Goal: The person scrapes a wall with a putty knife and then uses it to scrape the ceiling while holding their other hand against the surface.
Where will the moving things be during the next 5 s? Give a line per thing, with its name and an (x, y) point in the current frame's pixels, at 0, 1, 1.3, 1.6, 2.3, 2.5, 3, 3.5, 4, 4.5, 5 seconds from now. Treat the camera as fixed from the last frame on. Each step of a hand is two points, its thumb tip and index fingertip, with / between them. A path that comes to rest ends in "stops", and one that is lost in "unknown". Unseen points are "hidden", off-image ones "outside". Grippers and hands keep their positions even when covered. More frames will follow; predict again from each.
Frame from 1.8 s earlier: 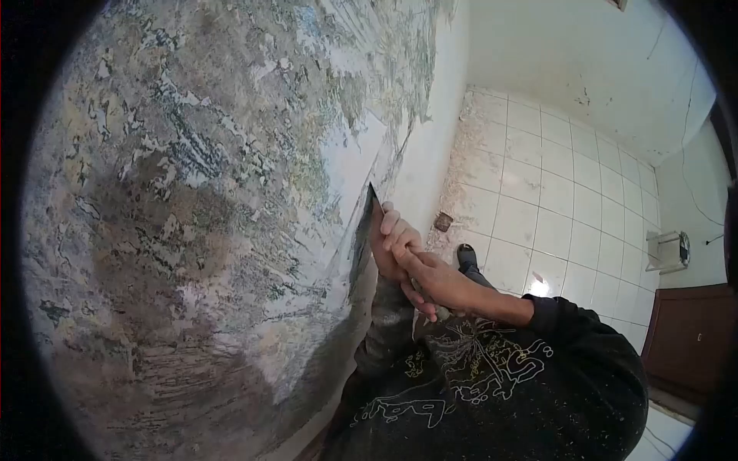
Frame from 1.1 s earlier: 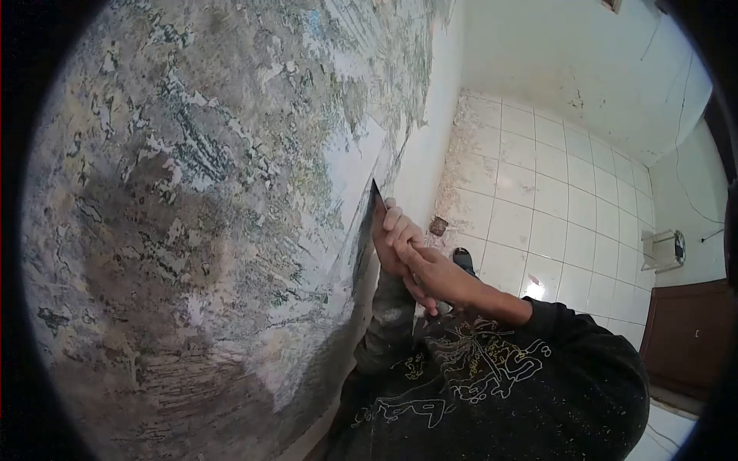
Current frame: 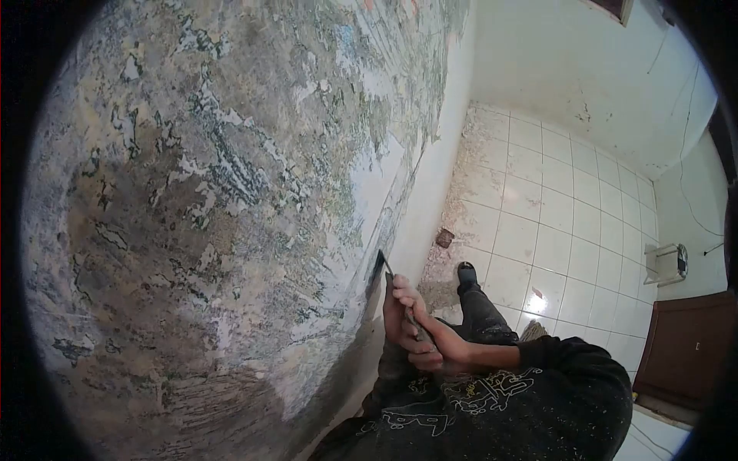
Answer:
metal putty knife with grey handle: (404, 304) (416, 286) (417, 297) (415, 301) (413, 274) (409, 302) (414, 297) (417, 275) (410, 307) stops
left hand: (386, 282)/(386, 280) (396, 268)/(399, 261) (400, 271)/(403, 263) (398, 268)/(402, 259) (401, 262)/(404, 248) (398, 267)/(401, 254) (397, 265)/(399, 250) (392, 264)/(398, 257) (384, 280)/(388, 273) (384, 285)/(386, 278) (390, 279)/(389, 278)
right hand: (418, 308)/(414, 335) (426, 285)/(424, 313) (430, 290)/(425, 319) (424, 290)/(413, 311) (423, 279)/(396, 289) (420, 287)/(409, 324) (426, 286)/(422, 316) (428, 271)/(420, 312) (418, 299)/(418, 329) (417, 291)/(417, 324) (418, 306)/(414, 335)

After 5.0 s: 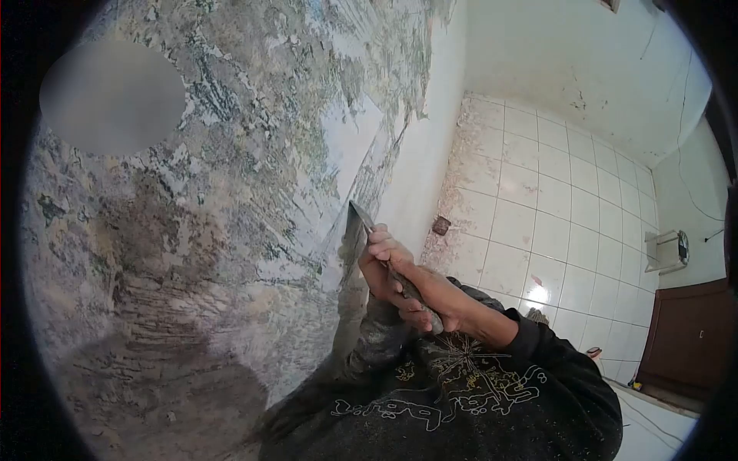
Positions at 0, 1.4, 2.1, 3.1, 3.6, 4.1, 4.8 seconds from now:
metal putty knife with grey handle: (385, 263) (381, 265) (395, 216) (401, 206) (410, 177) (409, 181) (392, 226)
left hand: (371, 238)/(370, 237) (364, 233)/(366, 228) (380, 201)/(384, 211) (387, 183)/(382, 178) (393, 168)/(398, 166) (385, 169)/(395, 169) (378, 215)/(378, 209)
right hand: (396, 258)/(394, 291) (391, 246)/(375, 274) (399, 202)/(407, 249) (409, 180)/(401, 214) (421, 152)/(413, 190) (416, 152)/(417, 192) (404, 224)/(413, 262)

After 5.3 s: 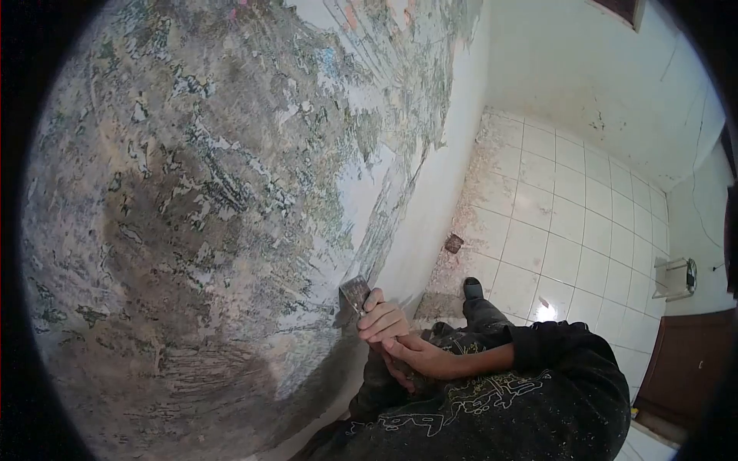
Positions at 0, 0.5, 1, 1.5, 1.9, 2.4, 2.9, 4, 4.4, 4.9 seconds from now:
metal putty knife with grey handle: (377, 326) (384, 321) (459, 270) (493, 209) (458, 175) (434, 164) (435, 158) (432, 173) (437, 174) (437, 170)
left hand: (364, 307)/(365, 308) (360, 300)/(374, 291) (409, 263)/(428, 236) (447, 213)/(467, 197) (421, 177)/(436, 170) (404, 177)/(420, 162) (407, 171)/(427, 154) (405, 187)/(417, 170) (407, 179)/(418, 168) (409, 180)/(409, 169)
right hand: (387, 341)/(394, 365) (395, 332)/(401, 358) (474, 284)/(459, 288) (519, 208)/(501, 218) (476, 168)/(465, 182) (451, 153)/(446, 170) (451, 147)/(446, 163) (449, 160)/(444, 180) (456, 166)/(438, 183) (453, 160)/(439, 177)

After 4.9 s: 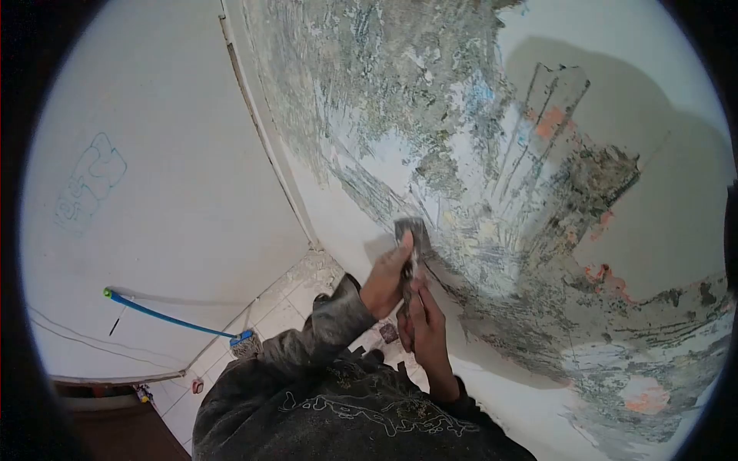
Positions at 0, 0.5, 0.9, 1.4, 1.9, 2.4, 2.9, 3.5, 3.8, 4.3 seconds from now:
metal putty knife with grey handle: (411, 275) (403, 264) (398, 238) (397, 259) (390, 220) (389, 233) (381, 203) (395, 253) (433, 309) (385, 256)
left hand: (406, 235)/(425, 249) (401, 219)/(414, 245) (390, 195)/(406, 220) (399, 209)/(408, 240) (380, 171)/(401, 201) (390, 186)/(408, 210) (370, 148)/(392, 178) (373, 208)/(392, 217) (398, 290)/(400, 275) (354, 212)/(359, 207)
right hand: (414, 297)/(406, 278) (406, 284)/(401, 264) (403, 262)/(395, 243) (398, 278)/(393, 259) (396, 257)/(387, 237) (393, 251)/(386, 229) (390, 226)/(375, 209) (418, 299)/(415, 262) (484, 338)/(493, 318) (445, 273)/(425, 272)

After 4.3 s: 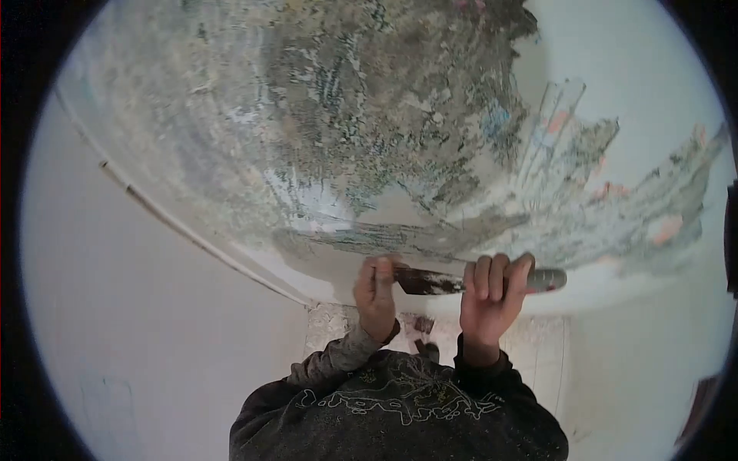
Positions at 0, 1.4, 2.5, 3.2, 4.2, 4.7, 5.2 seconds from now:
metal putty knife with grey handle: (461, 284) (483, 245) (487, 258) (479, 263) (484, 271) (493, 296) (504, 303)
left hand: (391, 267)/(387, 259) (328, 220)/(325, 210) (332, 221)/(326, 214) (332, 224)/(329, 213) (326, 227)/(322, 218) (322, 223)/(315, 217) (320, 225)/(315, 216)
right hand: (529, 266)/(512, 274) (515, 232)/(515, 246) (513, 259)/(500, 272) (487, 264)/(486, 264) (489, 282)/(492, 290) (527, 352)/(519, 367) (505, 316)/(501, 337)

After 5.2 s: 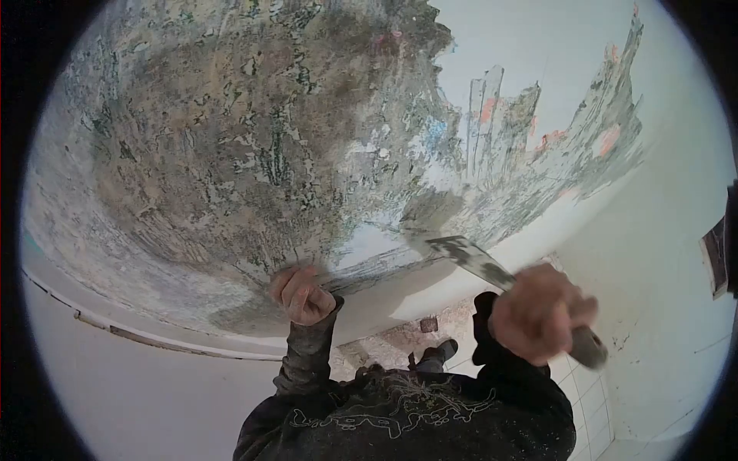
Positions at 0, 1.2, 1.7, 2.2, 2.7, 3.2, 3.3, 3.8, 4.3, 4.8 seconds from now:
metal putty knife with grey handle: (505, 284) (460, 256) (455, 257) (450, 248) (466, 305) (475, 318) (482, 312) (553, 252) (473, 268) (483, 279)
left hand: (309, 290)/(303, 285) (310, 291)/(305, 285) (309, 288)/(305, 283) (309, 288)/(307, 282) (360, 262)/(351, 242) (414, 225)/(343, 227) (395, 229)/(322, 237) (327, 341)/(293, 347) (258, 319)/(257, 308) (264, 313)/(257, 300)
right hand: (512, 294)/(516, 310) (478, 258)/(481, 277) (472, 264)/(471, 278) (479, 233)/(485, 244) (443, 280)/(451, 294) (457, 317)/(466, 320) (461, 314)/(471, 314) (622, 258)/(603, 266) (519, 285)/(503, 302) (530, 279)/(529, 295)

